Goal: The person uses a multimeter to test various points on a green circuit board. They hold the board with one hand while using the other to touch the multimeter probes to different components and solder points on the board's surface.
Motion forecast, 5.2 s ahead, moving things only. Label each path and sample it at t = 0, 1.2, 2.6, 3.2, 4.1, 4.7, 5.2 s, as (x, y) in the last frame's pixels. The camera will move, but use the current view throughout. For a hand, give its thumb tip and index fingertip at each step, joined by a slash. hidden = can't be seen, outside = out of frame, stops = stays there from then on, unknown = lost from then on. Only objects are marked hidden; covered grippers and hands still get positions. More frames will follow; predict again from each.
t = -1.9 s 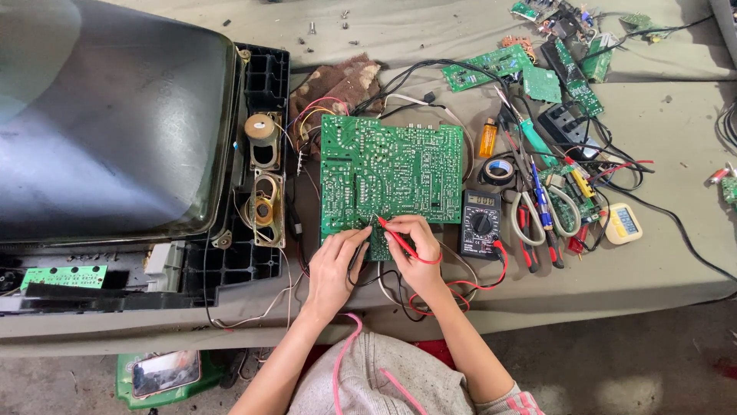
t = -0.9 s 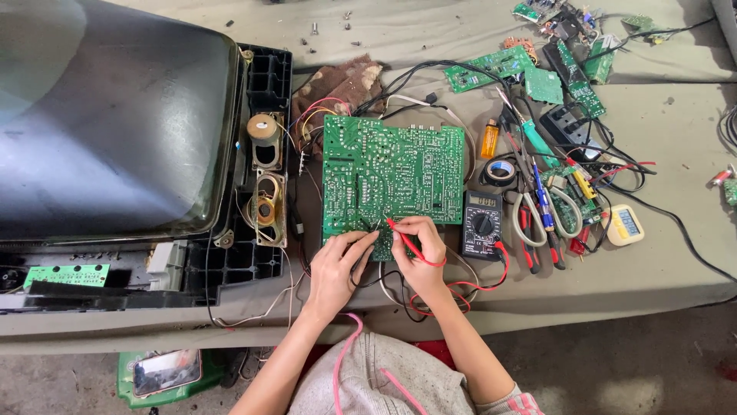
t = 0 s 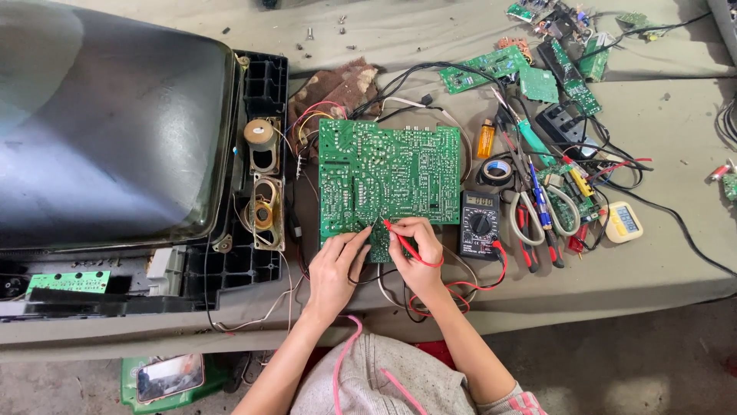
red multimeter probe: (400, 237) (403, 235) (403, 234) (404, 235) (382, 228) stops
black multimeter probe: (360, 242) (366, 241) (366, 243) (338, 211) (336, 228) stops
left hand: (367, 245)/(370, 231) (373, 244)/(376, 228) (374, 248)/(377, 234) (333, 213)/(343, 210) (347, 220)/(348, 219) stops
right hand: (392, 232)/(393, 231) (397, 231)/(397, 230) (397, 229)/(398, 229) (398, 229)/(399, 230) (374, 221)/(373, 221) (374, 220)/(373, 221) (378, 217)/(378, 219)

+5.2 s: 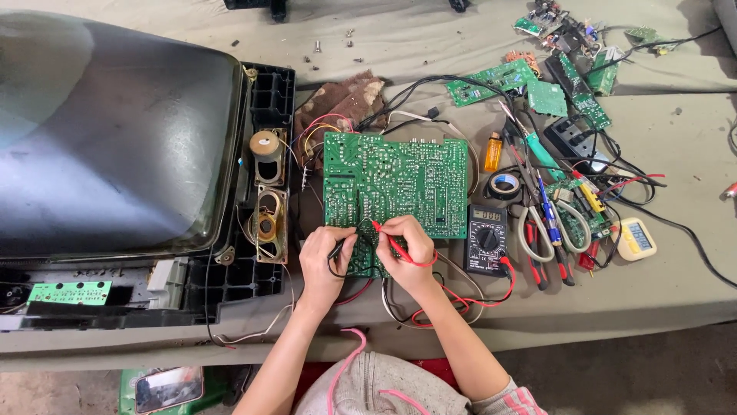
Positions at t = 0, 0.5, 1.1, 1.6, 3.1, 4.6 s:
black multimeter probe: (342, 242) (343, 241) (345, 244) (347, 244) (356, 247) (353, 253)
left hand: (355, 234)/(354, 233) (356, 234)/(355, 232) (358, 236)/(358, 234) (362, 239)/(361, 235) (374, 241)/(373, 232) (370, 246)/(371, 242)

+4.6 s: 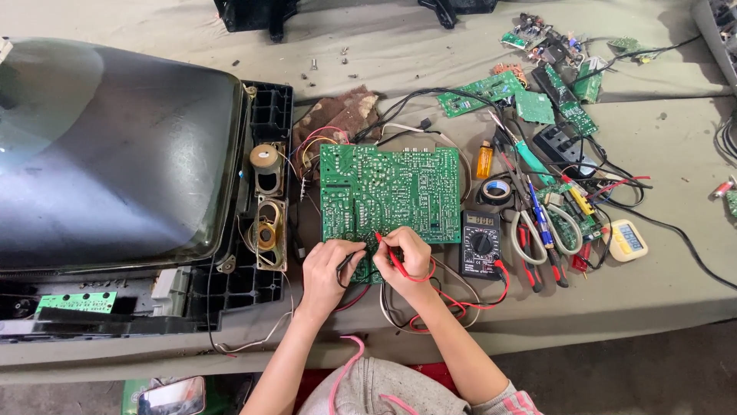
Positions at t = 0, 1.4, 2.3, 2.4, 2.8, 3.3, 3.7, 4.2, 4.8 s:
black multimeter probe: (349, 257) (360, 251) (361, 250) (361, 250) (357, 249) (357, 250) (355, 248) (357, 248) (361, 249)

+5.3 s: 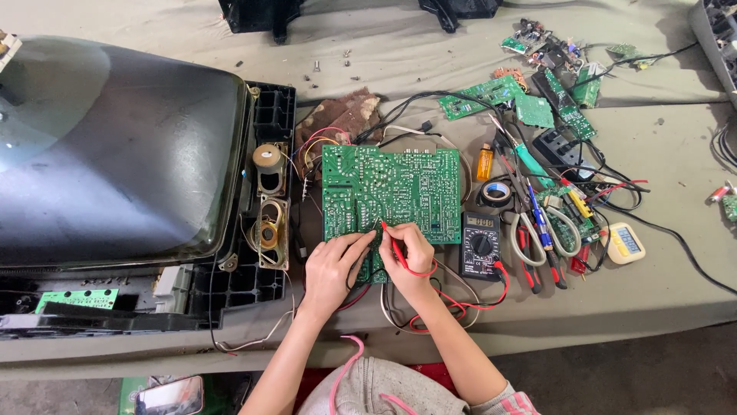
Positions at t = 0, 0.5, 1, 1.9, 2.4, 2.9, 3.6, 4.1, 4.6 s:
red multimeter probe: (394, 243) (405, 247) (401, 247) (404, 244) (403, 244) (400, 243) (401, 244) (401, 239) (404, 232)
black multimeter probe: (363, 249) (361, 248) (366, 239) (366, 237) (368, 236) (365, 238) (364, 236) (372, 227) (372, 227)
left hand: (368, 246)/(375, 234) (368, 245)/(375, 234) (378, 235)/(381, 225) (380, 238)/(381, 228) (381, 237)/(383, 228) (380, 237)/(380, 228) (379, 234)/(381, 227) (381, 226)/(384, 218) (382, 225)/(384, 217)
right hand: (387, 233)/(387, 235) (398, 235)/(400, 237) (397, 237)/(397, 238) (398, 234)/(398, 234) (398, 234)/(398, 235) (395, 233)/(395, 233) (394, 232)/(396, 233) (394, 230)/(401, 231) (397, 224)/(404, 224)

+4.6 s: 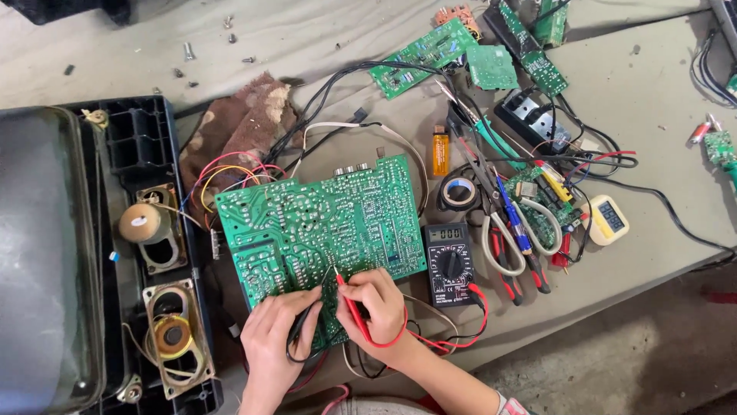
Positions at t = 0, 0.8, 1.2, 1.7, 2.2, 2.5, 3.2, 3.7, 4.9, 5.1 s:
red multimeter probe: (350, 303) (351, 291) (351, 288) (356, 294) (373, 306) (383, 301) (633, 229) (599, 188) (586, 252) (535, 278)
black multimeter probe: (306, 311) (305, 302) (305, 299) (309, 305) (324, 317) (322, 312) (298, 284) (299, 285) stops
small screwdriver with red collar and clear handle: (539, 163) (539, 163) (539, 163) (539, 163) (539, 163) (539, 163) (539, 163) (539, 162) (511, 223) (477, 237)
left hand: (319, 303)/(319, 292) (321, 287)/(319, 280) (318, 286)/(317, 280) (321, 292)/(321, 285) (337, 301)/(335, 297) (334, 301)/(331, 287) (316, 297)/(317, 281) (317, 295)/(319, 281) (322, 297)/(326, 282) (321, 299)/(327, 284)
right hand: (339, 290)/(348, 295) (340, 282)/(345, 279) (340, 280)/(343, 274) (344, 284)/(349, 280) (361, 293)/(371, 297) (372, 287)/(380, 289) (616, 211)/(615, 194) (573, 167)/(586, 165) (554, 227)/(554, 225) (491, 253)/(504, 248)

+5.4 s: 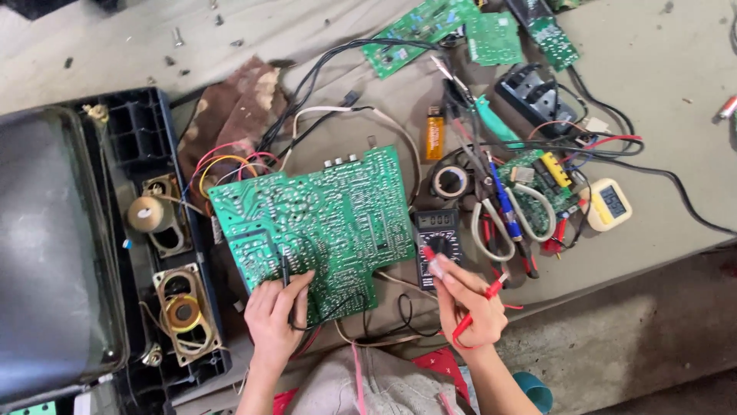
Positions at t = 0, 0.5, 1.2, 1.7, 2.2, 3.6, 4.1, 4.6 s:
red multimeter probe: (481, 304) (470, 274) (429, 255) (346, 268) (334, 276) (333, 274) stops
black multimeter probe: (287, 277) (272, 271) (266, 276) (272, 316) (271, 312) (283, 296) stops
small screwdriver with red collar and clear handle: (428, 252) (426, 232) (411, 229) stops
left hand: (302, 287)/(309, 273) (287, 290)/(296, 281) (276, 299)/(284, 271) (292, 296)/(299, 274) (295, 293)/(304, 272) (300, 283)/(301, 269) (304, 283)/(302, 262) (306, 284)/(304, 261)
right hand: (436, 278)/(439, 278) (439, 246)/(440, 242) (434, 286)/(456, 230) (329, 258)/(339, 259) (320, 267)/(326, 270) (320, 263)/(321, 269) (324, 259)/(322, 264) (323, 257)/(322, 264)

